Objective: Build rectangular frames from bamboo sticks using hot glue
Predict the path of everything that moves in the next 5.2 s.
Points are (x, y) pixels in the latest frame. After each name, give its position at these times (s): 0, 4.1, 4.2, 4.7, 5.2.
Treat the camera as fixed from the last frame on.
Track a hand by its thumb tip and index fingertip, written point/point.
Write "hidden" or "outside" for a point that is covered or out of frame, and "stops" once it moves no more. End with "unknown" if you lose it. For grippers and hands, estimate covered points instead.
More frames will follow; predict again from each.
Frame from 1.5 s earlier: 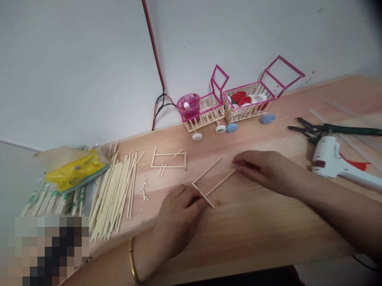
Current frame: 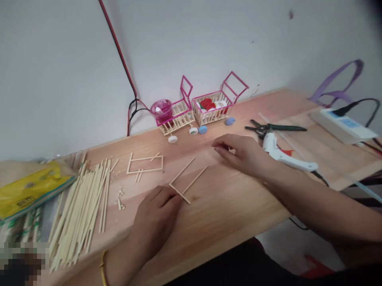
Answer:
white hot glue gun: (279, 154) hidden (277, 142) stops
left hand: (177, 203)/(185, 201) (167, 193)/(169, 182) (166, 193)/(169, 182) (132, 165)/(135, 165) (157, 154)/(153, 154)

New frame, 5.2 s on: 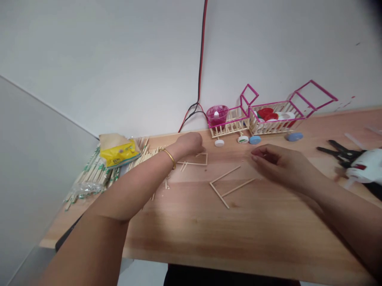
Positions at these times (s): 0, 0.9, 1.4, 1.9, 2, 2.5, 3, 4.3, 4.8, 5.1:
closed rectangular bamboo frame: (195, 159) (195, 159) (195, 159) (196, 164) (197, 162) (198, 156) (210, 152) (225, 163) stops
short bamboo stick: hidden hidden (227, 163) (234, 157) (235, 158) (236, 160) (239, 158) stops
left hand: (203, 151)/(198, 151) (203, 152)/(201, 153) (232, 155)/(226, 162) (192, 164)/(200, 152) (191, 165)/(199, 154) (193, 161)/(196, 161) (203, 162)/(205, 163) (220, 172)/(218, 174) stops
right hand: (253, 158)/(252, 157) (252, 160)/(252, 161) (236, 169)/(232, 167) (234, 161)/(234, 163) (234, 163)/(234, 164) (236, 165)/(235, 165) (240, 162)/(238, 164) (242, 165)/(241, 162) stops

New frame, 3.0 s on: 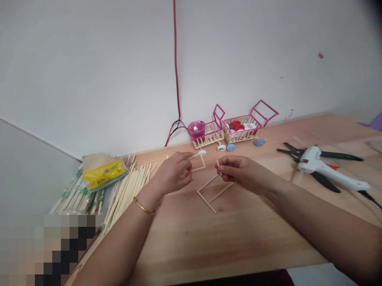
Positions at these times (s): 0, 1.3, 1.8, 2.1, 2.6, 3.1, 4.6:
closed rectangular bamboo frame: (193, 162) (206, 170) (208, 170) (208, 171) (185, 160) hidden (173, 166)
short bamboo stick: (218, 165) (218, 167) (219, 167) (220, 167) (220, 168) (220, 168) (216, 175)
left hand: (188, 172)/(191, 173) (203, 180)/(202, 182) (204, 180)/(201, 181) (204, 181)/(201, 182) (185, 169)/(186, 171) (191, 166)/(194, 165) (218, 182)/(215, 181)
right hand: (218, 168)/(218, 170) (220, 171)/(220, 168) (220, 171)/(221, 169) (220, 172)/(221, 169) (220, 170)/(221, 169) (219, 172)/(219, 170) (216, 180)/(221, 176)

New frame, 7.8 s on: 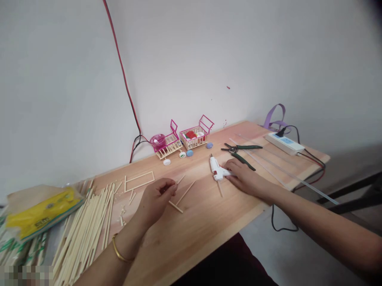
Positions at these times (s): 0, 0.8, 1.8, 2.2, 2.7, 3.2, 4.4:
dark green-handled cutting pliers: (235, 149) (230, 137) (154, 174) (168, 167) (167, 176) (166, 181) (166, 180)
short bamboo stick: (177, 184) (174, 176) (152, 183) (152, 185) (151, 189) hidden hidden
left hand: (176, 187)/(177, 191) (175, 183)/(176, 185) (152, 186)/(157, 187) (153, 187)/(157, 185) (153, 187)/(156, 186) (154, 189)/(158, 188) (153, 185)/(157, 188)
right hand: (228, 175)/(223, 171) (239, 150)/(246, 158) (167, 190)/(150, 190) (166, 196)/(154, 178) (180, 185)/(163, 168) (180, 186)/(164, 170) (178, 182)/(170, 169)

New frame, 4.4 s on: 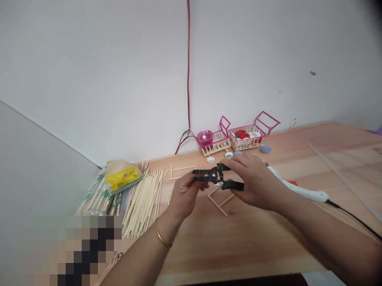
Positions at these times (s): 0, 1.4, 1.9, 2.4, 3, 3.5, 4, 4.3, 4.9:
dark green-handled cutting pliers: (215, 176) (231, 159) (224, 169) (217, 175) (216, 177) stops
short bamboo stick: hidden (214, 184) (208, 179) hidden hidden hidden hidden hidden hidden
left hand: (204, 178)/(207, 182) (218, 189)/(217, 185) (209, 182)/(215, 179) (204, 179)/(209, 183) (203, 183)/(210, 182) (203, 181)/(209, 183) (198, 184)/(208, 181) stops
right hand: (229, 182)/(220, 166) (220, 184)/(216, 177) (222, 186)/(215, 166) (230, 183)/(219, 164) (229, 186)/(217, 164) (225, 184)/(216, 164) (225, 186)/(215, 164) stops

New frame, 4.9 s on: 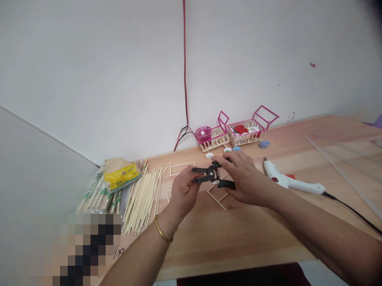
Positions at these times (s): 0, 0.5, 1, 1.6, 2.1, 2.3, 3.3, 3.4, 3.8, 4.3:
dark green-handled cutting pliers: (213, 173) (212, 172) (217, 166) (214, 174) (212, 170) (228, 154) (214, 173) stops
left hand: (199, 180)/(208, 179) (201, 176)/(205, 180) (202, 174)/(208, 175) (202, 178)/(210, 177) (201, 174)/(206, 176) (199, 169)/(200, 169) (203, 176)/(200, 172) (203, 176)/(201, 172) (203, 176)/(200, 171) (205, 177)/(203, 173)
right hand: (224, 183)/(213, 161) (222, 178)/(215, 163) (231, 176)/(218, 159) (228, 182)/(215, 163) (225, 177)/(217, 165) (228, 169)/(220, 156) (227, 181)/(214, 161) stops

